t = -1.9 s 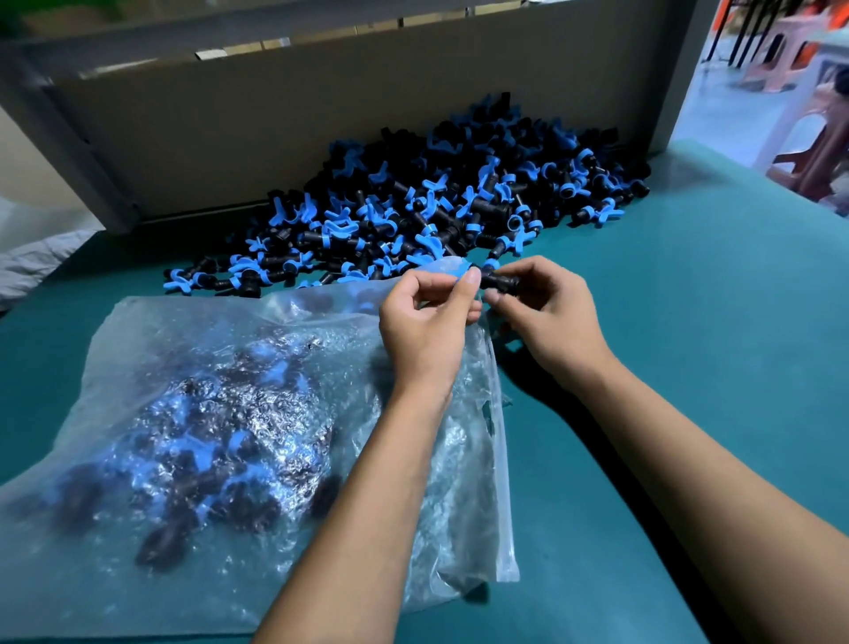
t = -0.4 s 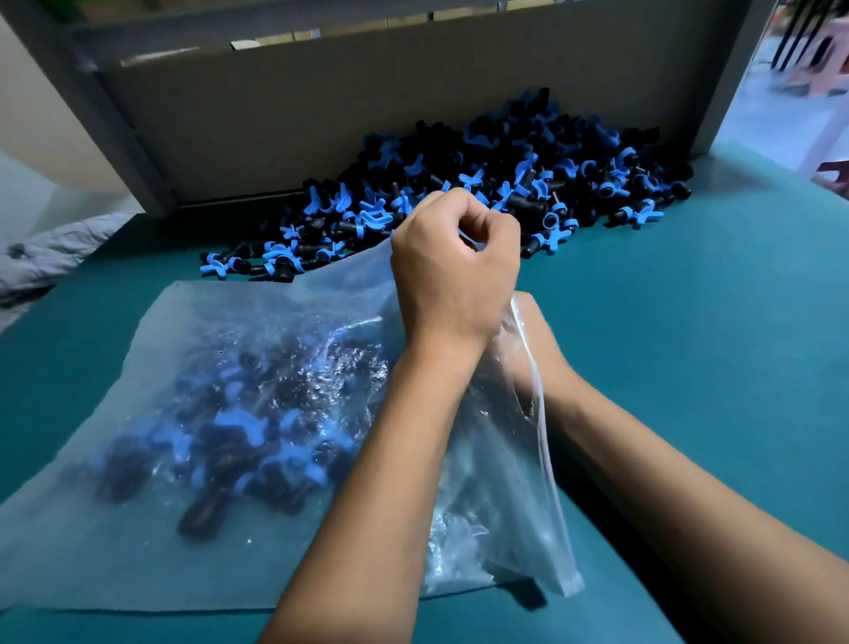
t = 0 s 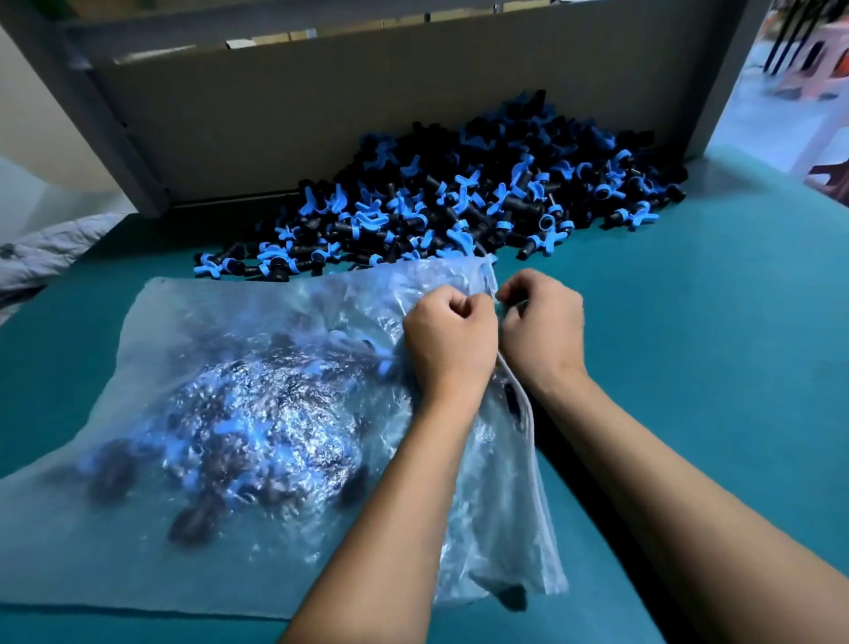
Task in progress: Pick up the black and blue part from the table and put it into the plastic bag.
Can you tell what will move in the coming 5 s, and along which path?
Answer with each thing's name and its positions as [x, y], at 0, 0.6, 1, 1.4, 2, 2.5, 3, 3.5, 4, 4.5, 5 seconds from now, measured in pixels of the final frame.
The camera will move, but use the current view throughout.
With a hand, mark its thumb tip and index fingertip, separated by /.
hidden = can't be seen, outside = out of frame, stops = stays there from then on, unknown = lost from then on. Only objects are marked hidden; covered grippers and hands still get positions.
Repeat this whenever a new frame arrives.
black and blue part: hidden hidden hidden [557, 247] [523, 281] [522, 292] [524, 290] [520, 283] [594, 239] hidden hidden
left hand: [468, 298]/[469, 321] [439, 300]/[446, 322] [441, 297]/[446, 310] [451, 300]/[455, 323] [498, 290]/[483, 265] [523, 308]/[509, 299] [521, 303]/[505, 304] [503, 269]/[494, 295] [480, 311]/[480, 309] [475, 227]/[472, 240] [466, 239]/[465, 248]
right hand: [519, 308]/[499, 296] [498, 272]/[504, 265] [468, 272]/[481, 252] [544, 258]/[560, 288] [559, 272]/[556, 273] [538, 267]/[547, 295] [545, 271]/[547, 285] [512, 302]/[528, 279] [587, 257]/[578, 260] [470, 341]/[482, 354] [471, 286]/[467, 296]

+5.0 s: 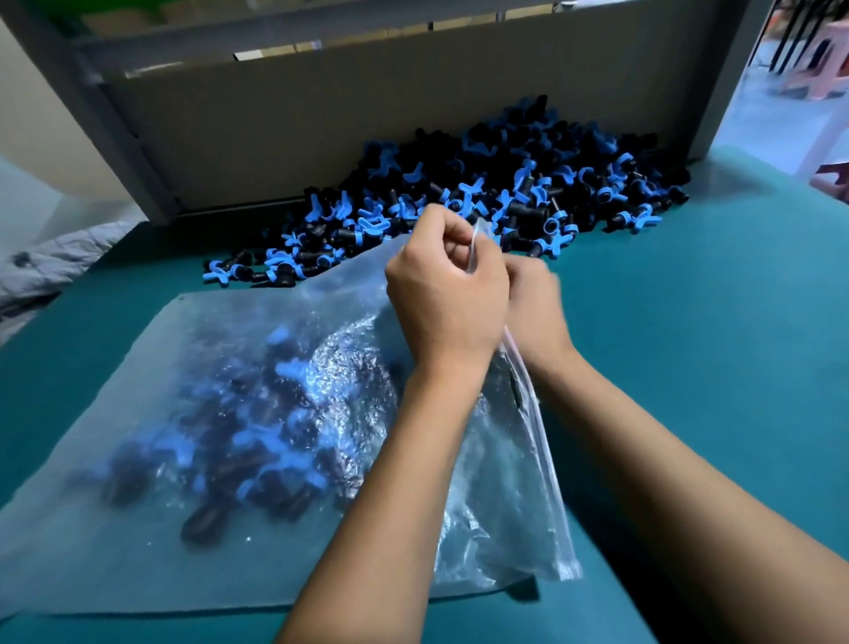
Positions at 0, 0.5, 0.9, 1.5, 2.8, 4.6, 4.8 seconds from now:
left hand: [468, 244]/[467, 253] [458, 319]/[467, 286] [489, 284]/[478, 266] [508, 276]/[510, 283] [517, 266]/[503, 297] [470, 265]/[471, 292] [476, 313]/[476, 331]
right hand: [474, 290]/[469, 300] [487, 294]/[492, 285] [567, 261]/[554, 284] [569, 279]/[571, 255] [523, 296]/[531, 286] [532, 266]/[511, 255] [501, 287]/[493, 245]

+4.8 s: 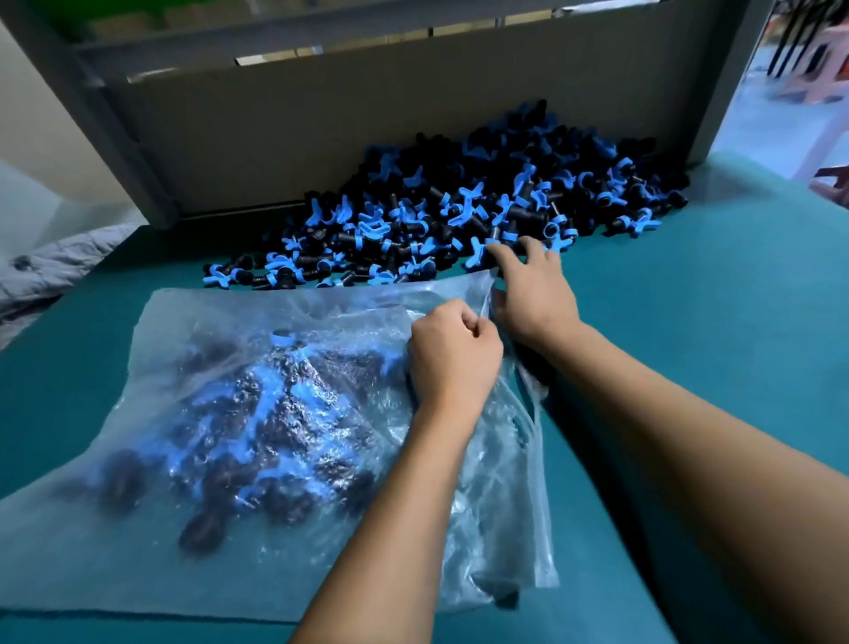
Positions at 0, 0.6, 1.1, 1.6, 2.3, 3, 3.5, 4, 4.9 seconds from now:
black and blue part: hidden [549, 264] [521, 297] [519, 294] [520, 282] [519, 295] hidden hidden hidden
left hand: [477, 318]/[476, 335] [503, 285]/[496, 282] [513, 304]/[496, 306] [502, 299]/[491, 292] [506, 276]/[496, 295] [473, 290]/[469, 287] [503, 238]/[506, 244] [477, 280]/[481, 281] [516, 313]/[498, 278]
right hand: [502, 291]/[493, 249] [567, 269]/[552, 268] [534, 282]/[537, 293] [542, 284]/[537, 298] [526, 298]/[534, 293] [539, 314]/[538, 288] unknown

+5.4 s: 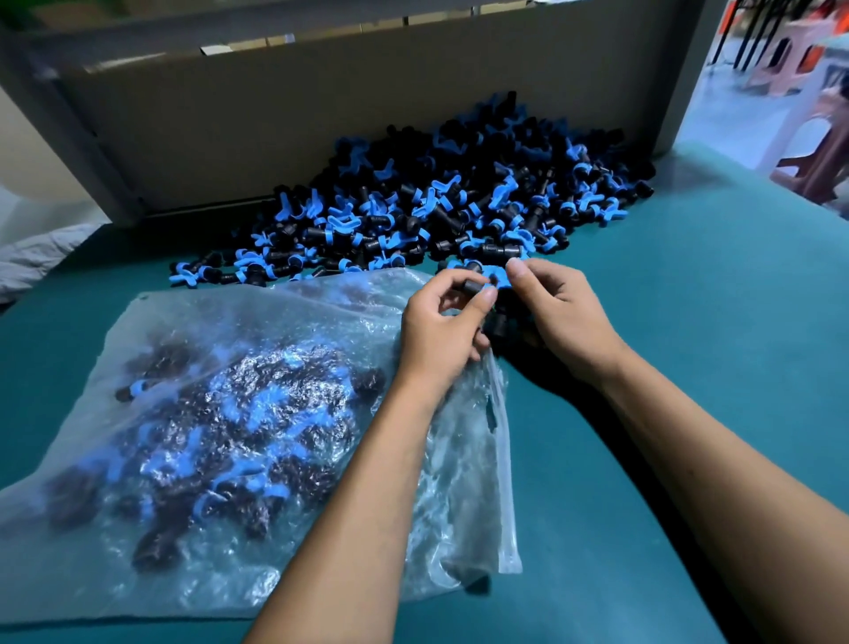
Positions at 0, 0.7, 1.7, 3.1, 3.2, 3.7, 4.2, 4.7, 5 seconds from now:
translucent plastic zip bag: [276, 445] [276, 445] [276, 445] [283, 428] [286, 432] [277, 445] stops
black and blue part: [496, 289] [494, 279] [525, 245] hidden hidden hidden hidden hidden hidden
black and blue part: hidden hidden hidden hidden hidden hidden [490, 275] [491, 299] [485, 292]
left hand: [486, 289]/[485, 282] [464, 289]/[453, 288] [477, 272]/[465, 299] [458, 199]/[466, 202] [441, 208]/[448, 208] [430, 293]/[428, 291] [444, 311]/[445, 310] [472, 291]/[461, 292] [469, 304]/[467, 289]
right hand: [507, 264]/[510, 304] [530, 269]/[531, 258] [547, 254]/[530, 264] unknown

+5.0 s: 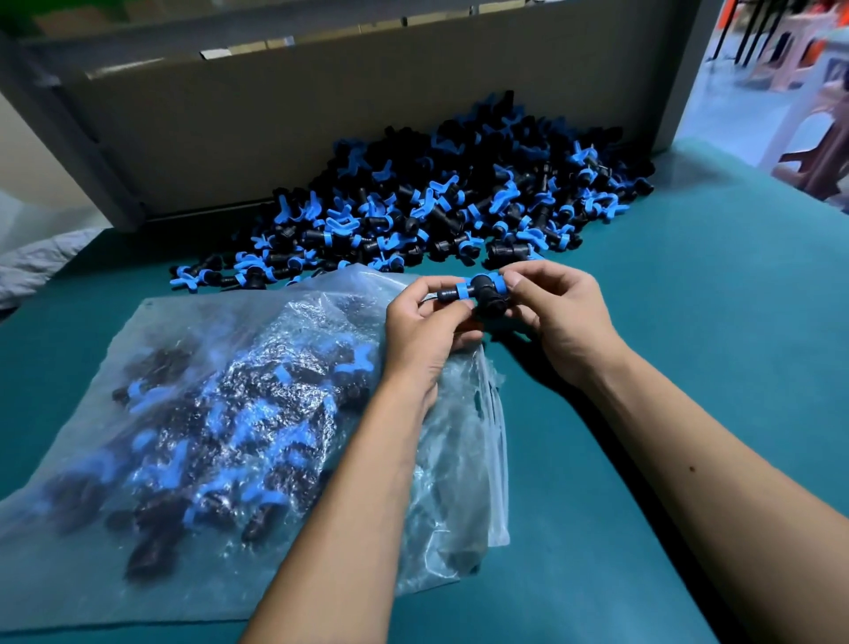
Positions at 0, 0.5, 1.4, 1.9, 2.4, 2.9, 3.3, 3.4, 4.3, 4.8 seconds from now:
black and blue part: [483, 292] [475, 288] [478, 272] [531, 240] hidden hidden hidden hidden hidden hidden
black and blue part: hidden hidden hidden hidden hidden hidden [508, 258] [508, 258] [476, 288] [473, 290]
left hand: [467, 304]/[465, 289] [458, 294]/[452, 290] [455, 269]/[447, 286] [446, 316]/[440, 303] [451, 228]/[452, 227] [453, 280]/[457, 275] [459, 318]/[459, 320] [458, 318]/[458, 319] [451, 287]/[451, 294] [443, 294]/[446, 294]
right hand: [505, 279]/[500, 279] [502, 283]/[507, 268] [479, 298]/[490, 275] [550, 252]/[535, 258] [422, 326]/[416, 315] [501, 287]/[489, 270] [506, 297]/[536, 290] [495, 302]/[515, 263] [508, 281]/[512, 264] [505, 287]/[508, 267]

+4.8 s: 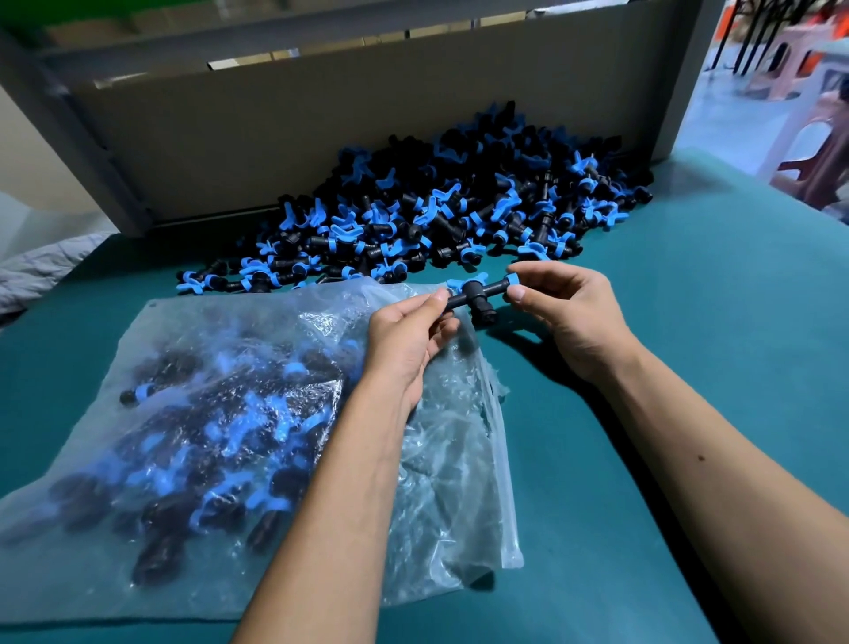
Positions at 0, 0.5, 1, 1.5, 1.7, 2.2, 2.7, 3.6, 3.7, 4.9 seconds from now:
black and blue part: [475, 296] [469, 306] [486, 304] [505, 312] [505, 309] [509, 308] [469, 300] [481, 301] [487, 294] [489, 324]
left hand: [446, 300]/[449, 300] [438, 309]/[435, 314] [459, 312]/[449, 296] [474, 319]/[469, 315] [475, 318]/[469, 313] [480, 312]/[477, 318] [466, 305]/[450, 295] [477, 311]/[463, 296] [463, 306]/[452, 294] [434, 297]/[437, 290]
right hand: [507, 294]/[510, 274] [502, 304]/[501, 286] [500, 282]/[494, 299] [508, 272]/[527, 311] [511, 269]/[530, 311] [515, 268]/[528, 309] [499, 282]/[496, 295] [498, 289]/[497, 285] [517, 276]/[518, 275] [503, 309]/[490, 297]

